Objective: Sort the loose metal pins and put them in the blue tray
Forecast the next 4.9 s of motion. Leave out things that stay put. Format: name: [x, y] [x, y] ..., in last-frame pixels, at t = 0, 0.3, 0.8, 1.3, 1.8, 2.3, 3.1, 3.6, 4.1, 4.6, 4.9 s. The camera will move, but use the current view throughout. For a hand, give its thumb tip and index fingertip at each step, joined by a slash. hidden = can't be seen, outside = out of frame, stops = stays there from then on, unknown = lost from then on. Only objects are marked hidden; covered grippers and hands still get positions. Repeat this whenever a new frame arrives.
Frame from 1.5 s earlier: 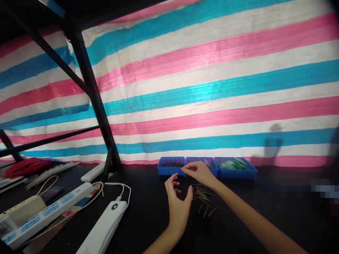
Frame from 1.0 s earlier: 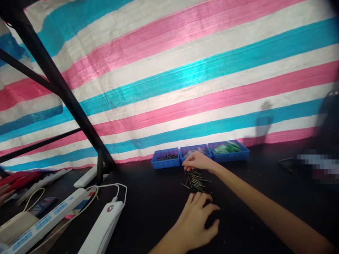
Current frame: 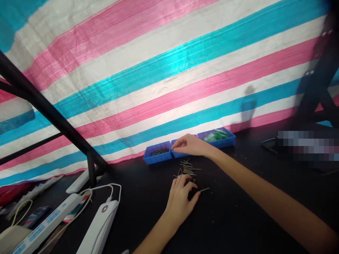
thin metal pin: [204, 190] [204, 190] [204, 191] [168, 164] [166, 164] [170, 168] [173, 168] [170, 164] [168, 158] [172, 162] hidden
left hand: [198, 192]/[200, 187] [203, 197]/[206, 190] [202, 194]/[203, 192] [168, 166]/[170, 163] [168, 167]/[170, 166] [169, 169]/[170, 166] [177, 171]/[177, 169] [168, 167]/[169, 165] [163, 166]/[161, 162] [195, 193]/[198, 200] [206, 211]/[204, 209]
right hand: [176, 151]/[172, 150] [175, 152]/[171, 151] [176, 160]/[173, 161] [174, 173]/[170, 172] [171, 162]/[170, 163] [174, 171]/[175, 172] [171, 166]/[170, 169] [173, 165]/[173, 167] [170, 155]/[169, 158] [172, 160]/[172, 161] [171, 159]/[169, 157]

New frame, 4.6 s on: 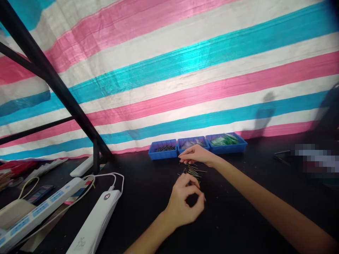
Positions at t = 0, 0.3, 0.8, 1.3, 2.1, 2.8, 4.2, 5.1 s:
left hand: [202, 194]/[204, 202] [212, 215]/[209, 213] [199, 196]/[197, 195] [174, 171]/[175, 170] [185, 188]/[182, 179] [190, 175]/[188, 171] [207, 192]/[212, 184] [200, 182]/[202, 177]
right hand: [179, 157]/[179, 159] [178, 156]/[175, 155] [181, 154]/[176, 149] [197, 167]/[190, 161] [209, 180]/[208, 172] [209, 173]/[210, 174] [209, 173]/[207, 176] [211, 178]/[208, 180]

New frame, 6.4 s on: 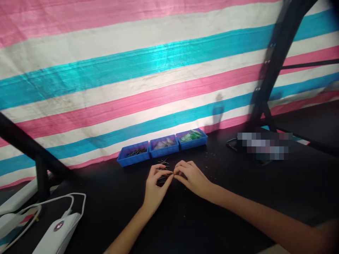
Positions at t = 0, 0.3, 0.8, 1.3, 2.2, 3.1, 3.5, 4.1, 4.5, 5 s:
thin metal pin: [173, 174] [174, 174] [174, 173] [173, 177] [175, 177] [176, 166] [179, 171] [176, 181] stops
left hand: [171, 176]/[172, 173] [172, 176]/[172, 174] [173, 177]/[173, 176] [177, 181]/[176, 180] [172, 176]/[174, 176] [167, 183]/[165, 183] [169, 183]/[170, 179] [173, 183]/[175, 183] [175, 187]/[177, 186] [176, 185]/[175, 184]
right hand: [176, 177]/[175, 177] [177, 178]/[176, 178] [176, 172]/[177, 174] [176, 177]/[174, 179] [176, 180]/[178, 181] [180, 162]/[180, 165] [178, 168]/[177, 169] [175, 175]/[174, 175] stops

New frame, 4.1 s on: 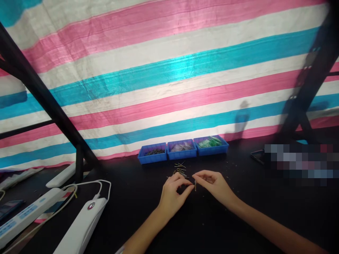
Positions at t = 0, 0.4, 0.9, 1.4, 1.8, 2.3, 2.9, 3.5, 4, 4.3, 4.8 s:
thin metal pin: [195, 185] [195, 182] [195, 183] [190, 181] [194, 186] [194, 185] [192, 185] [192, 180] [192, 181] [190, 176] [164, 157]
left hand: [192, 186]/[193, 186] [195, 190]/[197, 190] [195, 189]/[194, 188] [189, 182]/[190, 183] [194, 189]/[196, 187] [194, 188]/[196, 189] [190, 183]/[190, 183] [188, 182]/[190, 180] [192, 186]/[193, 183] [176, 171]/[177, 168] [159, 166]/[157, 159]
right hand: [195, 178]/[193, 179] [195, 178]/[193, 178] [195, 180]/[193, 179] [194, 183]/[192, 185] [195, 193]/[192, 196] [193, 195]/[193, 201] [193, 189]/[190, 190] [196, 182]/[193, 181] [195, 182]/[193, 182] [195, 175]/[194, 176] [164, 155]/[164, 154]

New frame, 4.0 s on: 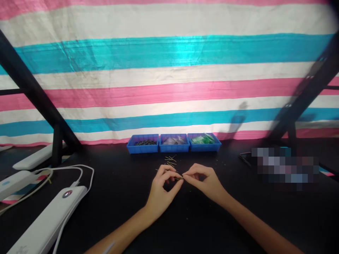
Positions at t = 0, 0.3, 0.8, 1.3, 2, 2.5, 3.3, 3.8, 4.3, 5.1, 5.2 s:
thin metal pin: [182, 176] [180, 171] [155, 149] hidden hidden hidden hidden hidden hidden hidden hidden
thin metal pin: hidden hidden hidden [170, 179] [174, 178] [173, 178] [177, 174] [176, 173] stops
left hand: [182, 181]/[183, 179] [167, 165]/[168, 161] [149, 158]/[147, 150] [165, 171]/[163, 175] [171, 179]/[172, 180] [172, 173]/[170, 181] [177, 178]/[181, 177] [178, 177]/[180, 176] [174, 172]/[176, 169] [173, 173]/[174, 173] [174, 177]/[173, 172]
right hand: [185, 178]/[183, 178] [186, 171]/[184, 171] [156, 147]/[156, 146] [174, 181]/[172, 178] [177, 182]/[174, 181] [174, 186]/[172, 186] [180, 171]/[175, 170] [178, 174]/[176, 172] [180, 172]/[178, 172] stops

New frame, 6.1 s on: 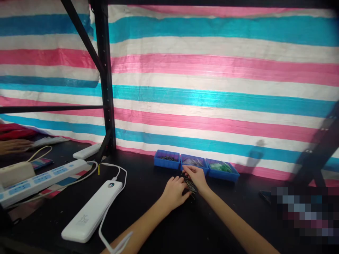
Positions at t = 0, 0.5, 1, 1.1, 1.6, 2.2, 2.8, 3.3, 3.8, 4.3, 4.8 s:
thin metal pin: [184, 171] [187, 178] hidden hidden hidden hidden hidden hidden hidden hidden hidden
thin metal pin: hidden hidden [192, 193] [193, 193] [195, 192] [197, 189] [199, 187] stops
left hand: [191, 193]/[187, 191] [188, 194]/[185, 190] [187, 194]/[190, 193] [189, 195]/[193, 194] [192, 198]/[203, 198] [197, 195]/[198, 197] [201, 195]/[200, 195] [197, 187]/[196, 187] stops
right hand: [183, 166]/[182, 167] [190, 181]/[188, 180] [198, 198]/[194, 195] [201, 197]/[195, 194] [200, 198]/[195, 196] [203, 194]/[197, 190] [201, 190]/[197, 188] [205, 185]/[201, 183] [217, 177]/[212, 181] [219, 179]/[221, 190] [221, 179]/[224, 193]

